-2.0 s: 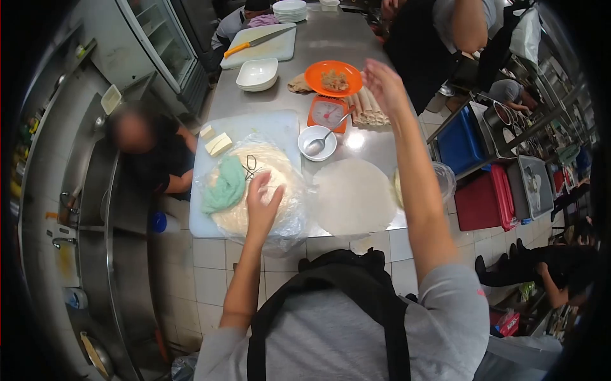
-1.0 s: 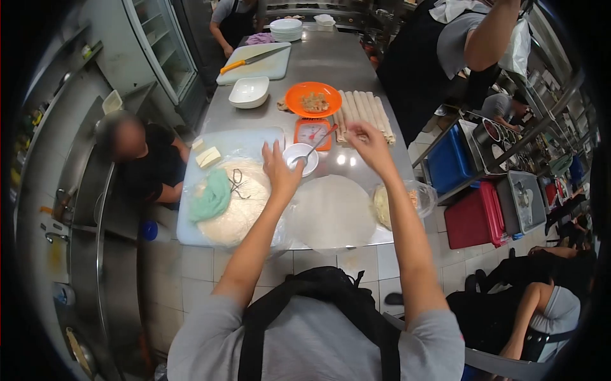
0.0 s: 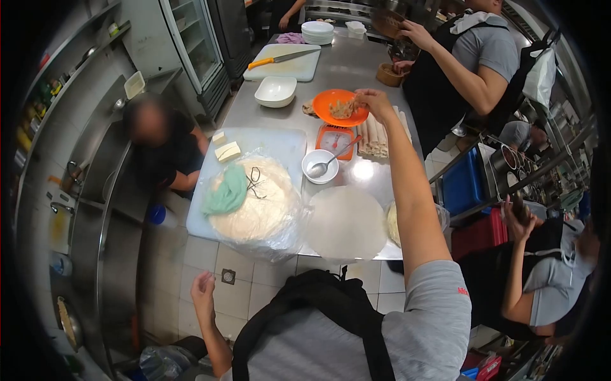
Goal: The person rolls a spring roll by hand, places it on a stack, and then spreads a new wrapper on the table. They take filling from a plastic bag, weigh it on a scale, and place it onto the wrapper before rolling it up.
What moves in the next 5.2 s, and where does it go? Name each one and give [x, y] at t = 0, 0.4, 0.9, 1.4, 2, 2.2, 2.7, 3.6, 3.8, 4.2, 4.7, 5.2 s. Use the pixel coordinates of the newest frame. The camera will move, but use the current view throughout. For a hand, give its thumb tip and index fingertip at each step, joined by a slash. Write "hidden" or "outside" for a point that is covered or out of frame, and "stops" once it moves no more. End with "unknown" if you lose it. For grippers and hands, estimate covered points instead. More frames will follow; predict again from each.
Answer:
left hand: [212, 279]/[208, 272] [223, 270]/[218, 261] [242, 248]/[240, 238] [242, 244]/[239, 234] [207, 272]/[204, 263] [204, 279]/[201, 271] [207, 273]/[204, 264] [242, 240]/[241, 230] [240, 241]/[239, 230] [239, 244]/[237, 233] [287, 249]/[290, 240] [235, 215]/[233, 206]
right hand: [356, 96]/[354, 93] [373, 85]/[368, 86] [437, 185]/[433, 178] [433, 223]/[434, 214] [350, 107]/[352, 95] [351, 116]/[348, 105] [370, 92]/[368, 90] [430, 222]/[429, 214] [422, 226]/[420, 223] [429, 222]/[427, 218] [424, 223]/[423, 221] [418, 211]/[419, 206]

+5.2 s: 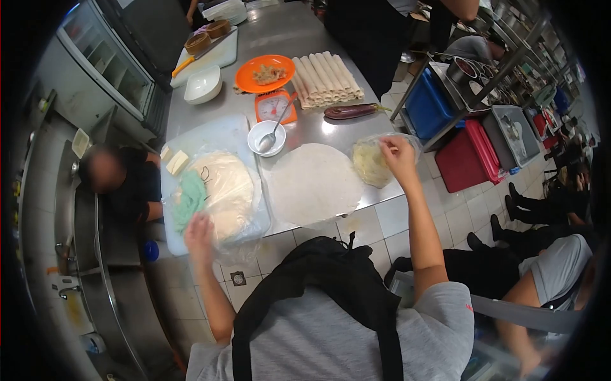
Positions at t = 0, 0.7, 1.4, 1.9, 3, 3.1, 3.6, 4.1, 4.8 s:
portion of minced meat filling: [268, 74] [265, 68] [345, 134] [363, 150] [310, 195] [309, 194] [305, 194] [311, 194] [305, 197]
left hand: [202, 221]/[199, 212] [173, 307]/[173, 301] [293, 182]/[288, 141] [321, 202]/[311, 176] [309, 203]/[307, 178] [308, 206]/[305, 181] [294, 202]/[293, 193] [302, 203]/[300, 188] [298, 205]/[297, 192]
right hand: [381, 145]/[382, 139] [258, 78]/[265, 70] [338, 145]/[336, 131] [358, 167]/[355, 146] [318, 199]/[314, 188] [318, 202]/[314, 191] [310, 200]/[310, 196] [320, 195]/[318, 184] [309, 198]/[308, 193]

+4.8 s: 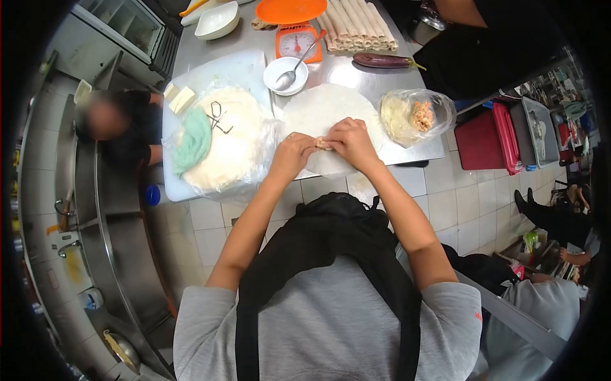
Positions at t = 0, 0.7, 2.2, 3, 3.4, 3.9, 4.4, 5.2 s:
portion of minced meat filling: [324, 144] [339, 141] [323, 142] [324, 141] [326, 140] [336, 141] stops
left hand: [314, 152]/[315, 137] [335, 148]/[337, 120] [313, 150]/[310, 125] [317, 151]/[314, 126] [322, 146]/[318, 127] [337, 146]/[335, 122] [346, 148]/[345, 112] [365, 138]/[363, 119]
right hand: [328, 146]/[327, 140] [346, 148]/[342, 133] [324, 148]/[321, 135] [337, 139]/[341, 135] [339, 138]/[338, 136] [345, 145]/[341, 133] [359, 141]/[356, 133] [391, 133]/[386, 126]

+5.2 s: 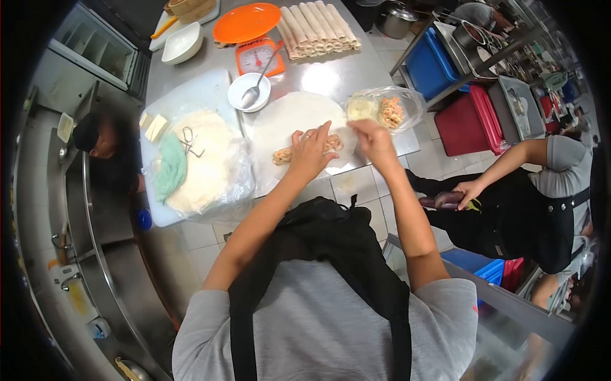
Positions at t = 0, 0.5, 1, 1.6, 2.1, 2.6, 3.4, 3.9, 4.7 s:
portion of minced meat filling: [307, 150] [307, 150] [308, 149] [318, 149] [320, 145] [297, 151] [291, 152] [296, 150] [314, 147]
left hand: [332, 144]/[328, 125] [272, 156]/[261, 134] [284, 164]/[280, 146] [330, 150]/[330, 135] [328, 152]/[325, 123] [286, 166]/[280, 140] [280, 158]/[279, 151] [289, 161]/[281, 137] [315, 153]/[310, 128]
right hand: [358, 135]/[351, 129] [398, 116]/[398, 110] [342, 134]/[340, 130] [343, 148]/[336, 135] [345, 143]/[340, 132] [302, 160]/[299, 146] [293, 152]/[291, 149] [304, 153]/[301, 143] [323, 150]/[318, 135]

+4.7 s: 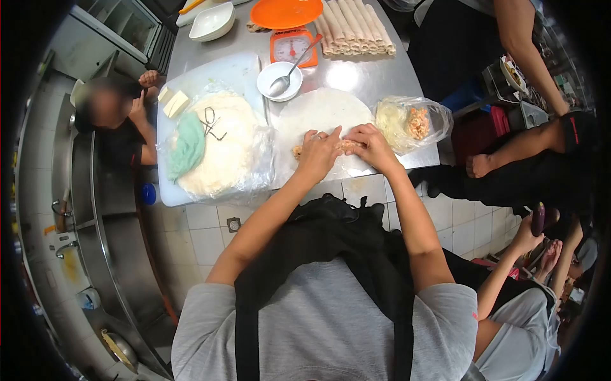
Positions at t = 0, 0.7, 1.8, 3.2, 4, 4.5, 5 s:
portion of minced meat filling: [340, 147] [347, 146] [327, 148] [330, 146] [325, 147] [342, 147] [342, 144]
left hand: [339, 153]/[338, 127] [351, 153]/[352, 127] [362, 149]/[363, 123] [299, 166]/[291, 148] [308, 155]/[310, 146] [347, 153]/[346, 129] [331, 149]/[325, 122]
right hand: [348, 151]/[346, 135] [360, 149]/[356, 135] [369, 144]/[367, 133] [367, 125]/[366, 115] [333, 146]/[333, 143] [354, 143]/[355, 138] [361, 151]/[360, 133]

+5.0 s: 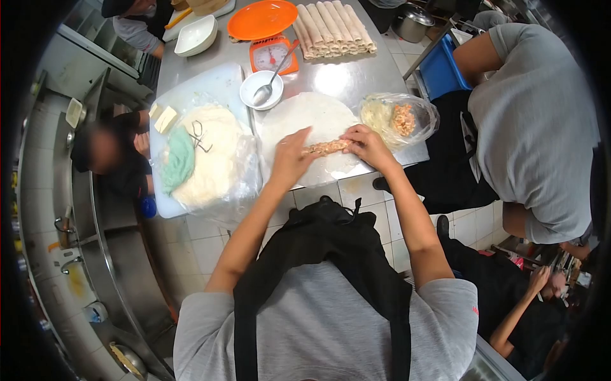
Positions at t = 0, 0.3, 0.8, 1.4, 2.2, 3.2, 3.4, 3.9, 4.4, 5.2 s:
left hand: [314, 153]/[307, 127] [304, 134]/[296, 119] [308, 178]/[315, 165] [297, 172]/[302, 164] [286, 136]/[292, 133] [291, 162]/[297, 152] [285, 164]/[290, 156] [293, 159]/[298, 152] [307, 159]/[309, 154] [328, 154]/[327, 150]
right hand: [346, 153]/[343, 135] [306, 126]/[309, 111] [344, 123]/[349, 115] [339, 162]/[336, 157] [300, 151]/[302, 142] [298, 177]/[303, 156] [288, 178]/[289, 159] [311, 167]/[310, 150] [327, 164]/[322, 154] [346, 160]/[341, 152]

